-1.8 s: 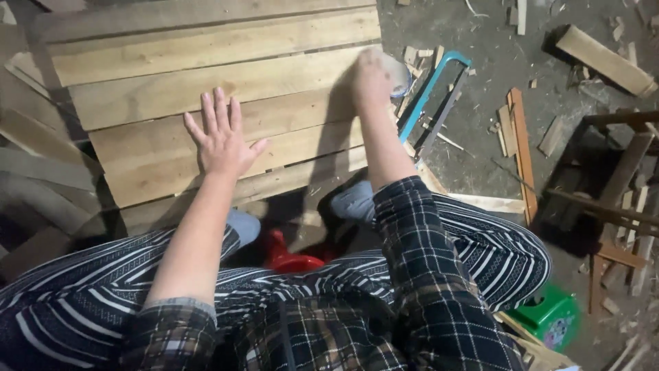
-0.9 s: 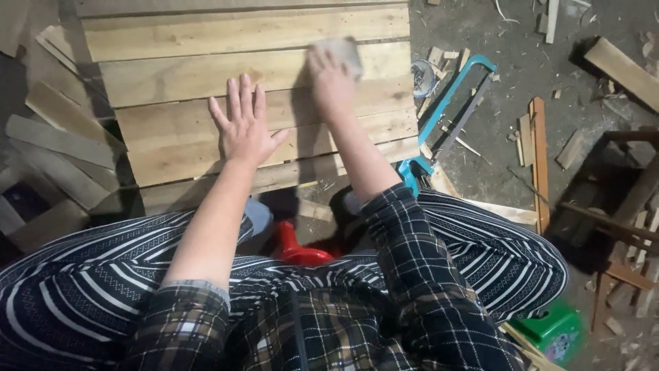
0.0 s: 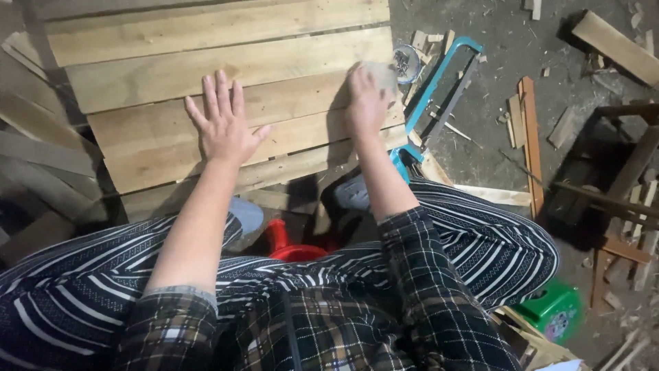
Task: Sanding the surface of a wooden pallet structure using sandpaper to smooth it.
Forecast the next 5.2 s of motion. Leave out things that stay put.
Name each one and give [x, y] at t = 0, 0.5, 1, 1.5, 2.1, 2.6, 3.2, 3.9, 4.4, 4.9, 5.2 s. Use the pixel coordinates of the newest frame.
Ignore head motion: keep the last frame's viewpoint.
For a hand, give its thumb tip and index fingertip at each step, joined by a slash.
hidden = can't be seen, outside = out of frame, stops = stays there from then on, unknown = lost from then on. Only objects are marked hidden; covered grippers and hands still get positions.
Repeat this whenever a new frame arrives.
gray sandpaper piece: [373, 83] [358, 65] [349, 43] [362, 78] [377, 90] [387, 101] [359, 119] [379, 123] [391, 122] [358, 146] [389, 142]
right hand: [351, 94]/[347, 70] [346, 79]/[343, 56] [339, 61]/[328, 38] [350, 99]/[338, 76] [362, 104]/[352, 84] [363, 115]/[362, 92] [340, 135]/[338, 113] [362, 133]/[360, 113] [366, 129]/[368, 111] [348, 166]/[344, 142] [377, 156]/[374, 139]

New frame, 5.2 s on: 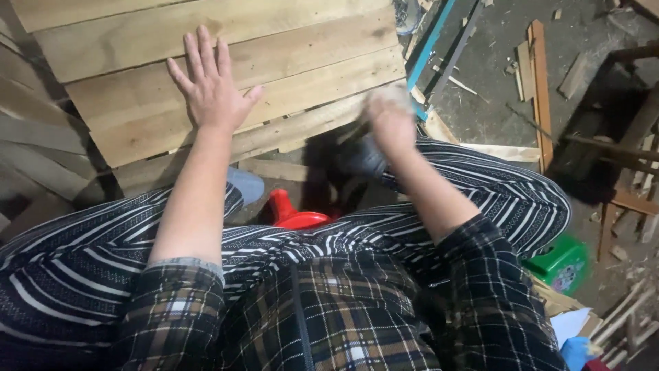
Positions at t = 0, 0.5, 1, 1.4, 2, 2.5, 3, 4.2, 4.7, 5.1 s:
gray sandpaper piece: [389, 104] [323, 120] [320, 134] [330, 119] [305, 86] [298, 75] [277, 49] outside outside outside
left hand: [262, 86]/[219, 37] [260, 83]/[217, 33] [245, 77]/[218, 35] [244, 75]/[217, 35] [245, 79]/[216, 39] [242, 77]/[215, 40] [234, 75]/[214, 39] stops
right hand: [377, 120]/[374, 101] [323, 149]/[307, 119] [326, 157]/[304, 129] [332, 141]/[314, 117] [296, 111]/[289, 93] [289, 107]/[278, 78] [266, 83]/[253, 54] [282, 25]/outside [251, 4]/outside [234, 22]/outside

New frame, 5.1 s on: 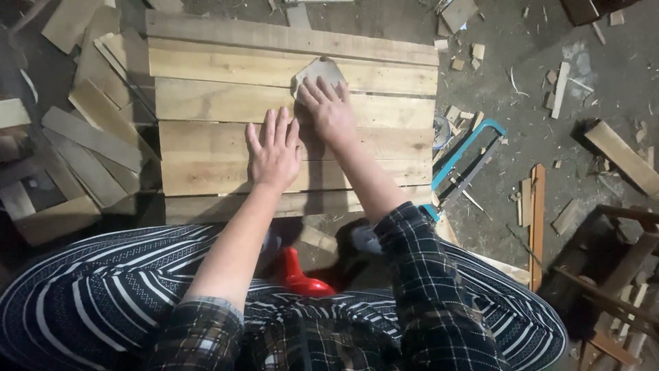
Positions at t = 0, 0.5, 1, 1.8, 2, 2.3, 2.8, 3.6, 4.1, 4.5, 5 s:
gray sandpaper piece: [319, 80] [330, 90] [300, 112] [256, 101] [266, 120] [261, 114] [276, 135] [276, 152] [288, 152] [285, 155] [269, 173]
left hand: [299, 147]/[296, 118] [296, 146]/[293, 114] [297, 137]/[298, 100] [264, 118]/[257, 94] [277, 132]/[269, 113] [272, 134]/[261, 108] [284, 150]/[274, 124] [281, 164]/[274, 147] [297, 175]/[284, 146] [300, 174]/[289, 151] [283, 192]/[275, 175]
right hand: [313, 105]/[306, 81] [327, 110]/[312, 93] [372, 203]/[365, 169] [393, 283]/[389, 251] [397, 284]/[391, 255] [394, 284]/[391, 253] [391, 283]/[389, 252] [391, 279]/[387, 250] [395, 275]/[388, 244] stops

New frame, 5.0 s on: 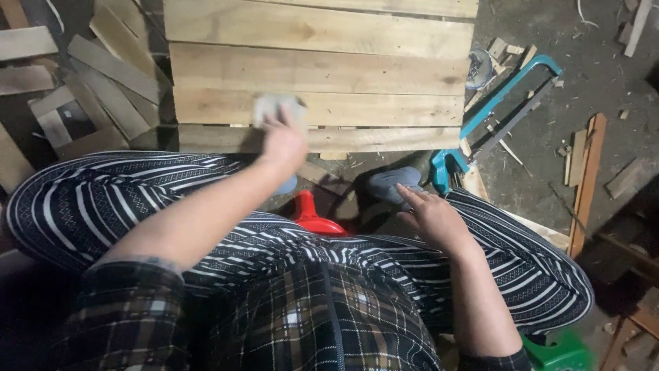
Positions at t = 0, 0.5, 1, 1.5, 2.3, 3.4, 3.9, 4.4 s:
gray sandpaper piece: [280, 114] [298, 124] [295, 137] [215, 76] [193, 70] [198, 22] [277, 40] [194, 1]
left hand: [294, 135]/[287, 117] [304, 143]/[300, 123] [304, 158]/[299, 142] [253, 104]/[250, 112] [224, 81]/[218, 83] [225, 28]/[202, 19] [281, 66]/[282, 45] [222, 13]/outside

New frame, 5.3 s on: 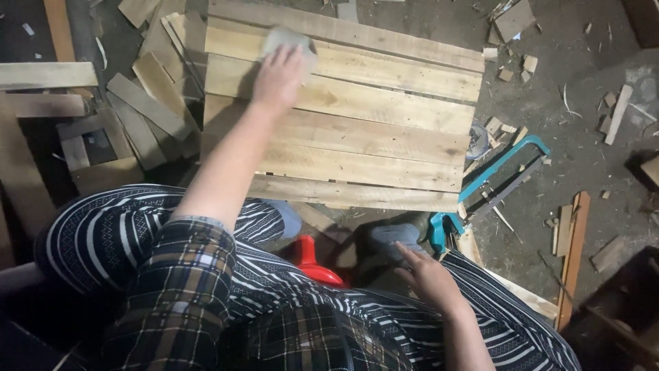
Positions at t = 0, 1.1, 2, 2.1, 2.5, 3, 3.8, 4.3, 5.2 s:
gray sandpaper piece: [289, 52] [215, 2] [362, 64] [388, 103] [405, 121] [419, 106] [484, 67] [458, 64] [425, 84]
left hand: [292, 75]/[297, 52] [243, 10]/[241, 7] [368, 87]/[379, 81] [376, 111]/[388, 101] [360, 137]/[347, 93] [360, 140]/[345, 99] [363, 139]/[347, 94] stops
right hand: [398, 271]/[398, 242] [401, 273]/[400, 243] [398, 268]/[397, 238] [397, 266]/[397, 237] [387, 220]/[403, 182] [398, 120]/[410, 90] [463, 65]/[474, 48] [444, 71]/[443, 50] [402, 97]/[406, 75]

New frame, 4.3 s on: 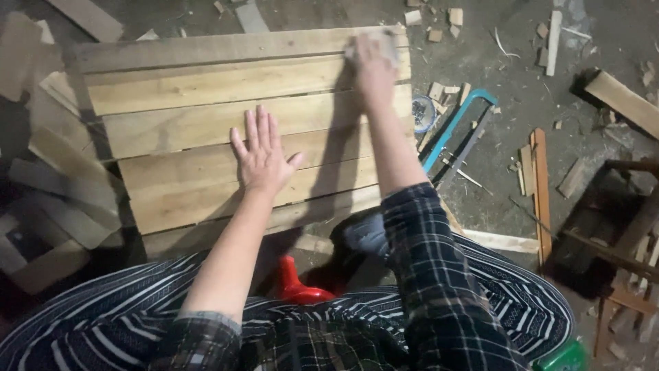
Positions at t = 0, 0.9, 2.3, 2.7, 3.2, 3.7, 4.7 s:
gray sandpaper piece: [372, 52] [343, 83] [311, 98] [313, 112] [318, 123] [391, 110] [363, 123]
right hand: [361, 61]/[354, 39] [326, 102]/[322, 79] [298, 117]/[296, 89] [297, 146]/[296, 106] [302, 152]/[303, 118] [378, 127]/[376, 103] [352, 140]/[348, 113]

